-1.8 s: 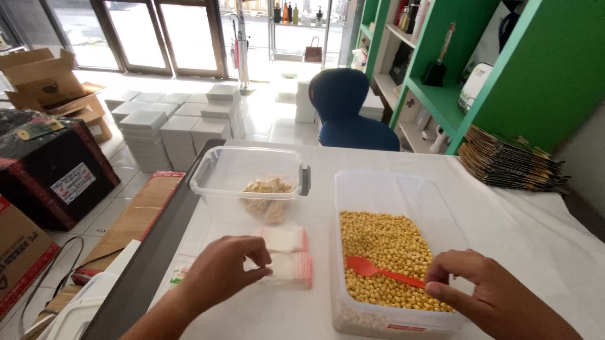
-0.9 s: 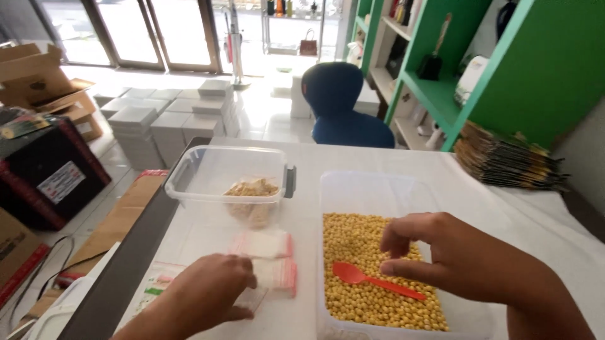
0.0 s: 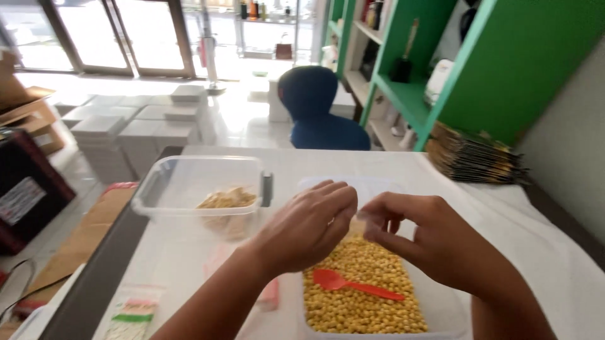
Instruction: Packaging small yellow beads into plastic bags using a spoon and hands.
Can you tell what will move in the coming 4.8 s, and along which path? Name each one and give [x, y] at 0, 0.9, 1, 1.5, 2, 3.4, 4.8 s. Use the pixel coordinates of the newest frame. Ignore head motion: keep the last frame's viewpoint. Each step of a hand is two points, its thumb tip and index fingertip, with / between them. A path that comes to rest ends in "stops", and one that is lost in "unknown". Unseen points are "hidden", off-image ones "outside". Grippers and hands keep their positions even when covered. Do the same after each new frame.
small clear zip bag: [357, 223] [365, 210] [367, 210] [367, 221] [363, 215] [369, 209] [364, 199]
left hand: [353, 207]/[342, 223] [371, 205]/[352, 193] [376, 210]/[353, 212] [373, 212]/[367, 223] [361, 207]/[354, 218] [377, 227]/[375, 199] [372, 212]/[368, 192]
right hand: [364, 231]/[361, 231] [373, 213]/[375, 218] [369, 211]/[378, 218] [358, 228]/[366, 231] [364, 210]/[368, 217] [364, 216]/[374, 212] [395, 220]/[395, 235]

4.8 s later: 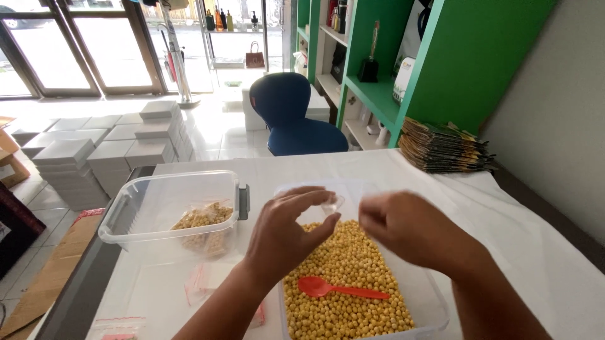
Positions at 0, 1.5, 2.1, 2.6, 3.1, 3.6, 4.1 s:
orange plastic spoon: [340, 290] [343, 262] [398, 211] [389, 210] [360, 257] [357, 278] [399, 216]
small clear zip bag: [331, 205] [325, 201] [330, 227] [332, 231] [320, 200] [331, 210] [332, 230]
left hand: [340, 217]/[335, 197] [335, 210]/[328, 190] [352, 239]/[344, 218] [349, 241]/[347, 221] [328, 192]/[324, 178] [345, 217]/[340, 200] [344, 239]/[345, 220]
right hand: [364, 222]/[367, 236] [352, 252]/[356, 258] [403, 207]/[427, 219] [390, 211]/[407, 216] [366, 257]/[366, 262] [361, 270]/[358, 278] [405, 213]/[409, 226]

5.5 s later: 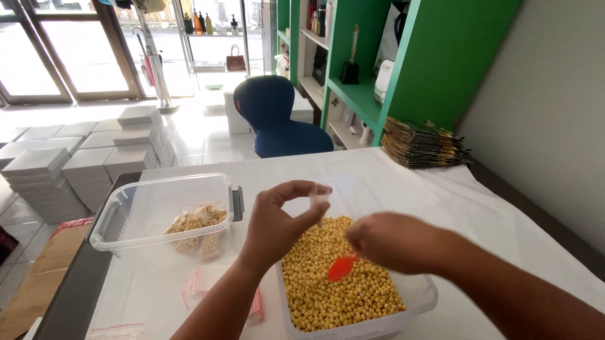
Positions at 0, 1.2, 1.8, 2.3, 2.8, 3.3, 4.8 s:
orange plastic spoon: [357, 256] [373, 202] [358, 255] [341, 289] stops
small clear zip bag: [320, 204] [322, 223] [323, 222] [317, 230] [316, 228] [328, 221] [324, 219]
left hand: [332, 204]/[325, 188] [342, 232]/[333, 215] [336, 215]/[323, 211] [334, 214]/[313, 220] [330, 210]/[317, 215] [327, 203]/[324, 207] [326, 205]/[324, 206]
right hand: [357, 249]/[361, 259] [380, 201]/[383, 211] [359, 253]/[363, 260] [327, 227]/[330, 227] [322, 217]/[326, 220] [336, 209]/[341, 215] [330, 204]/[337, 211]

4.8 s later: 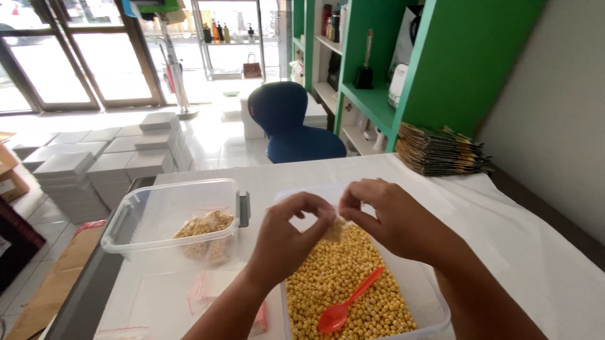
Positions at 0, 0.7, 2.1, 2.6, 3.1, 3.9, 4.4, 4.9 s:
small clear zip bag: [333, 227] [202, 224] hidden hidden hidden hidden hidden hidden
small clear zip bag: hidden hidden [223, 299] [285, 257] [336, 218] stops
left hand: [333, 213]/[332, 214] [209, 197]/[189, 170] [214, 307]/[216, 303] [285, 247]/[288, 256] [347, 214]/[343, 205] [339, 222]/[335, 236] [332, 224]/[327, 233] [334, 223]/[330, 233]
right hand: [338, 212]/[345, 219] [380, 258]/[393, 254] [378, 256]/[393, 272] [346, 270]/[354, 263] [349, 218]/[350, 228] [335, 233]/[347, 237] [340, 222]/[352, 234] [338, 225]/[347, 229]

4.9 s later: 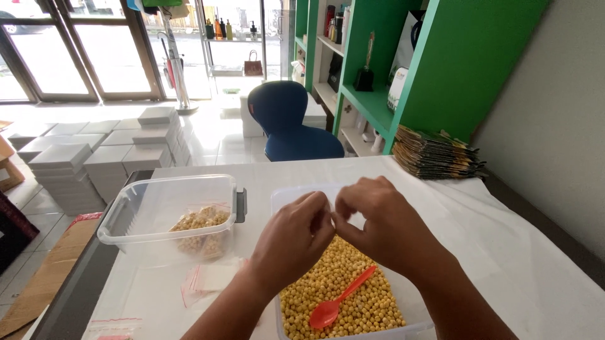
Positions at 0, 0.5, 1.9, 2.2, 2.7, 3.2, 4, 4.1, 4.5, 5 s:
orange plastic spoon: [343, 297] [343, 297] [343, 297] [343, 297] [343, 297] [334, 258] [376, 243] [390, 228] [388, 210] [400, 192]
small clear zip bag: [333, 217] [332, 212] [335, 221] [335, 224] [330, 209] [324, 204] [330, 219] [330, 224] [333, 229] [328, 212]
left hand: [330, 218]/[325, 227] [327, 217]/[320, 230] [347, 236]/[347, 212] [348, 238]/[344, 212] [347, 222]/[336, 200] [344, 214]/[330, 192] [345, 232]/[337, 205] [345, 237]/[339, 209] [356, 243]/[345, 214] [344, 222]/[336, 206]
right hand: [333, 220]/[342, 224] [340, 215]/[347, 217] [340, 223]/[345, 216] [343, 223]/[345, 216] [347, 269]/[347, 278] [340, 254]/[339, 261] [380, 239]/[381, 243] [397, 223]/[397, 229] [388, 209]/[394, 218] [398, 195]/[412, 204]

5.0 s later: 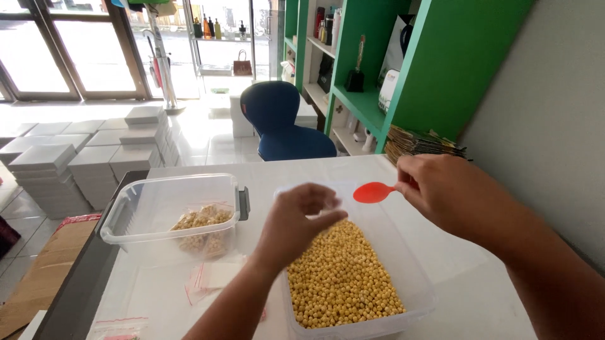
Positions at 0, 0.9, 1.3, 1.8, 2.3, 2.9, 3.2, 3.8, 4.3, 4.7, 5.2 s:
orange plastic spoon: [396, 188] [370, 251] [392, 203] [382, 202] [351, 280] [383, 229] [393, 207] [383, 204] [391, 199] [351, 282] [351, 282]
small clear zip bag: [330, 208] [327, 206] [333, 220] [333, 225] [321, 203] [327, 210] [334, 222] [337, 224] [333, 216] [330, 227] [330, 224]
left hand: [346, 217]/[337, 202] [343, 219]/[334, 195] [354, 233]/[340, 207] [346, 238]/[343, 213] [336, 199]/[328, 180] [344, 222]/[335, 198] [345, 235]/[342, 208] [343, 240]/[343, 213] [345, 207]/[334, 196] [345, 211]/[326, 211] [348, 219]/[326, 208]
right hand: [396, 191]/[409, 199] [370, 245]/[371, 251] [392, 201]/[405, 213] [386, 202]/[396, 207] [347, 274]/[354, 279] [388, 226]/[388, 229] [397, 205]/[398, 213] [388, 204]/[389, 206] [392, 203]/[399, 212] [342, 270]/[338, 247] [340, 207]/[344, 214]

